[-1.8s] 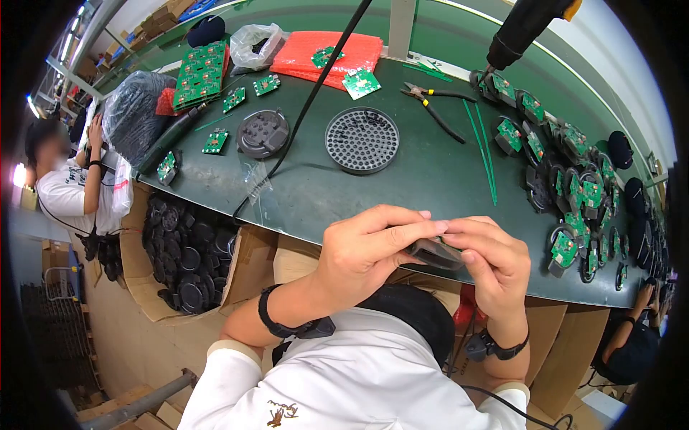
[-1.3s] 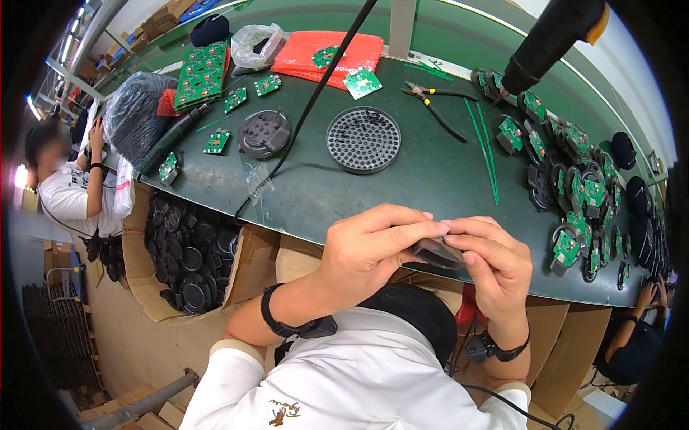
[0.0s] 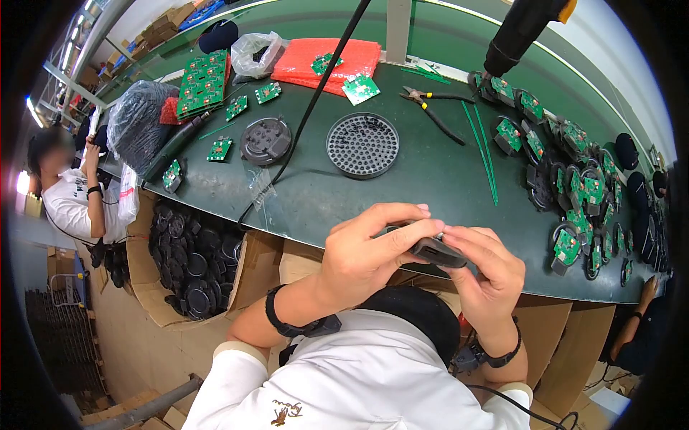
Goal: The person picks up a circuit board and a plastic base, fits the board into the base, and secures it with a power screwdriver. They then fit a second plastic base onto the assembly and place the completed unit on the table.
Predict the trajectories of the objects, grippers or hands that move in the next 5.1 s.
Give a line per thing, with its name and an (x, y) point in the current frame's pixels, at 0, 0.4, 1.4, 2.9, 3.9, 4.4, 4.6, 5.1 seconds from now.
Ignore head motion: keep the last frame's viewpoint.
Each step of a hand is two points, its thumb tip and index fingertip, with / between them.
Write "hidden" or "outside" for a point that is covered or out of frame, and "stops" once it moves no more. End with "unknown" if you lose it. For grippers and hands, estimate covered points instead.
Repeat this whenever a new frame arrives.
green circuit board: hidden (427, 241) (426, 240) (420, 226) hidden hidden hidden (418, 206)
round black plastic base: (433, 250) (438, 258) (429, 255) (418, 235) (428, 247) (432, 248) (432, 249) (417, 214)
left hand: (409, 244)/(437, 225) (396, 242)/(432, 227) (392, 240)/(421, 228) (402, 250)/(409, 222) (409, 271)/(421, 201) (414, 279)/(424, 204) (415, 284)/(424, 205) (411, 251)/(397, 202)
right hand: (443, 266)/(445, 236) (440, 264)/(440, 236) (446, 255)/(436, 233) (435, 251)/(423, 229) (404, 262)/(429, 242) (407, 272)/(433, 245) (410, 272)/(434, 241) (436, 229)/(413, 211)

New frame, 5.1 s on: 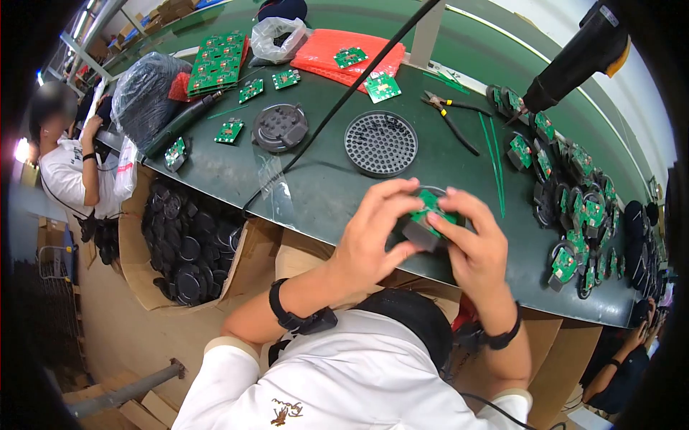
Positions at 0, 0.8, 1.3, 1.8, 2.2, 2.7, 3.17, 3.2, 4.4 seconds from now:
black and orange power screwdriver: (577, 61) (577, 61) (577, 61) (588, 63) (588, 73) (574, 117) (548, 121) (545, 121) (524, 131)
left hand: (424, 255)/(418, 205) (417, 252)/(422, 217) (404, 201)/(402, 179) (391, 123)/(387, 119) (390, 118)/(388, 115) (399, 192)/(407, 186) (420, 207)/(428, 191) (420, 208)/(428, 191) (426, 254)/(428, 212)
right hand: (448, 235)/(431, 215) (438, 219)/(433, 206) (438, 218)/(429, 207) (560, 86)/(564, 61) (606, 54)/(571, 15) (605, 132)/(539, 86) (508, 117)/(487, 89) (504, 115)/(484, 89) (464, 125)/(463, 102)

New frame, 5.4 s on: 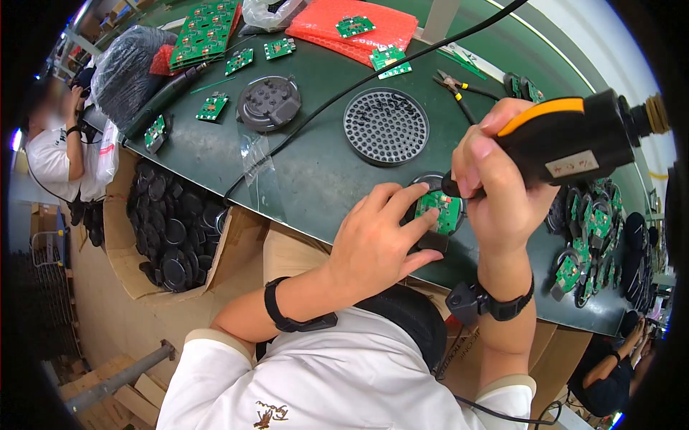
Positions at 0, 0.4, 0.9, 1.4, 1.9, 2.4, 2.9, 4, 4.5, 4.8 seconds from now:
green circuit board: (439, 212) (439, 212) (440, 209) (470, 228) (479, 255) (480, 262) (476, 261) (472, 262) (479, 256) (478, 255)
round black plastic base: (436, 212) (435, 212) (438, 210) (468, 239) (474, 269) (473, 275) (470, 274) (464, 277) (471, 268) (469, 269)
black and orange power screwdriver: (551, 142) (544, 149) (623, 100) (637, 79) stops
left hand: (428, 257)/(434, 214) (428, 257)/(435, 216) (418, 245)/(436, 210) (450, 262)/(466, 233) (458, 286)/(486, 267) (457, 290)/(484, 272) (459, 290)/(477, 264) (451, 290)/(477, 270) (464, 302)/(482, 296) (463, 306)/(489, 296)
right hand: (479, 133)/(487, 105) (468, 142)/(483, 125) (594, 94)/(588, 44) (468, 256)/(481, 229) (488, 278)/(499, 260) (485, 291)/(504, 277) (480, 289)/(499, 277) (475, 293)/(494, 282) (475, 286)/(499, 275) (476, 286)/(501, 278)

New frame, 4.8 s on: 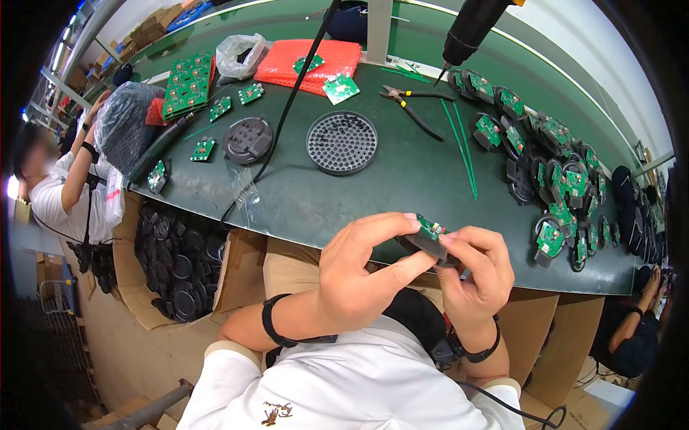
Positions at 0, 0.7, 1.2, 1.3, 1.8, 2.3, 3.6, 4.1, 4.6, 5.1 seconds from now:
green circuit board: (431, 228) (424, 233) (425, 238) (425, 238) (423, 237) (421, 236) (549, 275) (555, 282) (521, 266) (506, 263)
round black plastic base: (428, 244) (420, 249) (426, 254) (428, 255) (428, 254) (426, 252) (550, 269) (558, 275) (520, 260) (506, 255)
left hand: (415, 269)/(429, 251) (412, 259)/(418, 248) (412, 266)/(409, 244) (413, 267)/(410, 245) (408, 264)/(405, 243) (406, 266)/(407, 250) (420, 245)/(426, 240) (415, 244)/(418, 239) (510, 263)/(511, 207) (494, 252)/(500, 207)
right hand: (432, 254)/(443, 236) (418, 258)/(433, 243) (418, 263)/(434, 247) (418, 265)/(435, 248) (415, 265)/(432, 236) (416, 260)/(432, 242) (548, 287)/(560, 287) (553, 292)/(566, 293) (527, 286)/(539, 275) (524, 264)/(522, 247)

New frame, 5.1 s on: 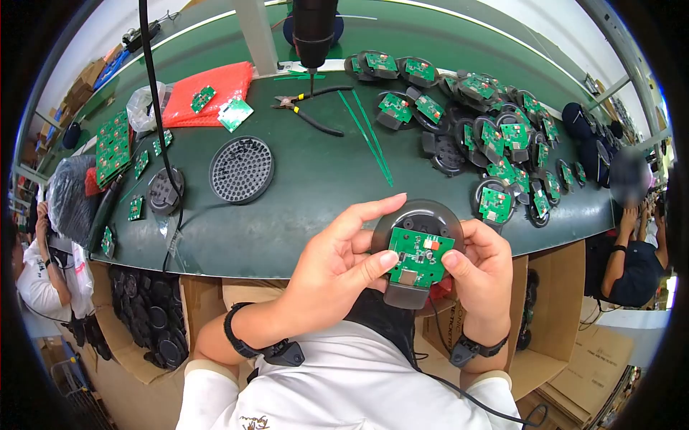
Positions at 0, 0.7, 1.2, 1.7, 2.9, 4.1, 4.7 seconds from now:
green circuit board: (418, 258) (429, 251) (586, 207) hidden hidden hidden hidden
round black plastic base: (417, 249) (428, 243) (584, 210) hidden hidden hidden hidden
green circuit board: (136, 209) (136, 209) (136, 209) (136, 209) (323, 193) (336, 205) (339, 205)
round black plastic base: (166, 190) (166, 190) (166, 190) (166, 190) (166, 190) (255, 246) (279, 235)
left hand: (395, 252)/(398, 196) (383, 254)/(383, 192) (280, 262)/(289, 246) (149, 255)/(145, 248) (217, 245)/(209, 237) (245, 243)/(227, 214) (292, 277)/(277, 246)
right hand: (443, 254)/(440, 233) (460, 243)/(459, 227) (581, 210)/(582, 216) (584, 177)/(584, 169) (303, 203)/(305, 188) (328, 214)/(330, 198) (328, 207)/(325, 195)

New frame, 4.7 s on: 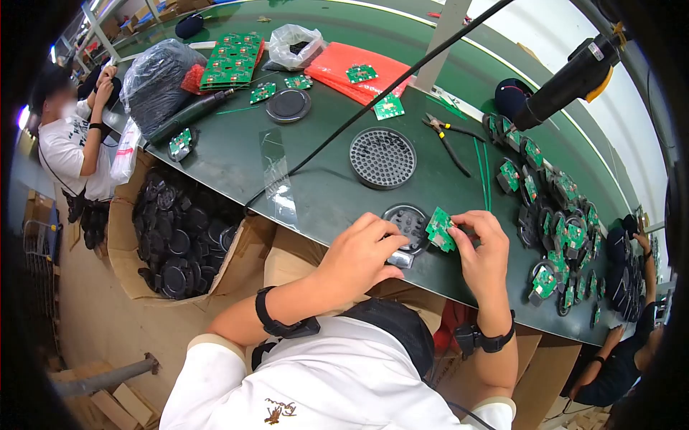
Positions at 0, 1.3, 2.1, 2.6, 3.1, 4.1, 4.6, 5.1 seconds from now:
green circuit board: (441, 230) (404, 236) hidden hidden hidden (410, 246) (418, 288) (414, 291)
round black plastic base: (404, 232) (403, 236) (420, 245) (420, 255) (423, 267) (417, 259) (420, 288) (419, 286)
left hand: (394, 273)/(401, 241) (383, 267)/(399, 224) (409, 251)/(420, 222) (406, 250)/(413, 229) (399, 252)/(412, 242) (397, 253)/(410, 243) (400, 294)/(401, 296) (398, 295)/(379, 301)
right hand: (453, 229)/(457, 219) (416, 239)/(418, 224) (420, 252)/(420, 230) (419, 261)/(423, 234) (432, 271)/(423, 243) (428, 264)/(426, 242) (419, 293)/(419, 286) (421, 293)/(415, 289)

